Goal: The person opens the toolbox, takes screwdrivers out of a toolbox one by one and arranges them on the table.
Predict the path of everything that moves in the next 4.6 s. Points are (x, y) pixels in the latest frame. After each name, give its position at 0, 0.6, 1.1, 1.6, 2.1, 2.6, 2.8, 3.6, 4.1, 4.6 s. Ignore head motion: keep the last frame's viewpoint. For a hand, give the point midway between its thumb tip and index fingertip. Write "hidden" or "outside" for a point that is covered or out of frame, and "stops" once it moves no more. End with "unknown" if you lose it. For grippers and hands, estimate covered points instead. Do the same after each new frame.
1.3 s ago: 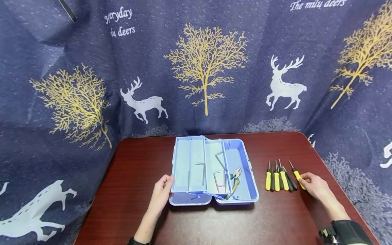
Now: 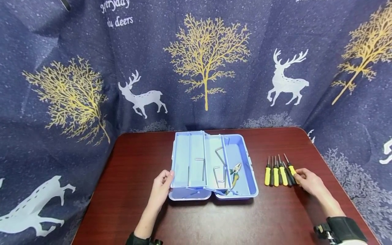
left hand: (171, 178) (167, 175) (169, 178) (168, 178) (168, 180) (164, 175) (167, 172) (171, 161) (179, 161) (181, 160)
right hand: (297, 173) (300, 172) (297, 167) (256, 168) (251, 170) (246, 173) (245, 173) (246, 174) (246, 174) (239, 177)

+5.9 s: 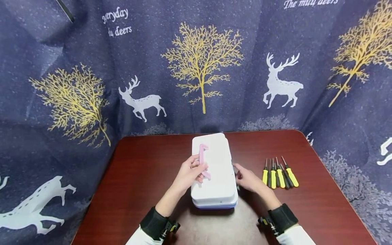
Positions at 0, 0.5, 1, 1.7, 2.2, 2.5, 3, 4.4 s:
left hand: (205, 162) (210, 163) (208, 162) (209, 161) (211, 162) (211, 162) (213, 163) (225, 168)
right hand: (233, 174) (235, 174) (236, 172) (234, 162) (234, 161) (234, 165) (234, 165) (233, 169)

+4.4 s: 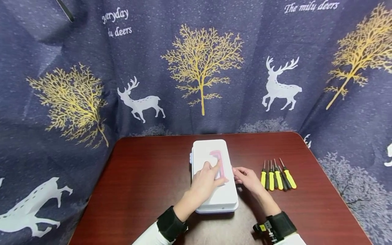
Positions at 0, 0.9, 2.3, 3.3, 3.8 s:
blue toolbox with white lid and pink handle: (214, 176) (211, 177) (208, 170) (209, 156) (208, 151)
left hand: (223, 171) (194, 198) (175, 178) (183, 156) (182, 152)
right hand: (232, 171) (225, 144) (235, 152) (237, 158) (235, 154)

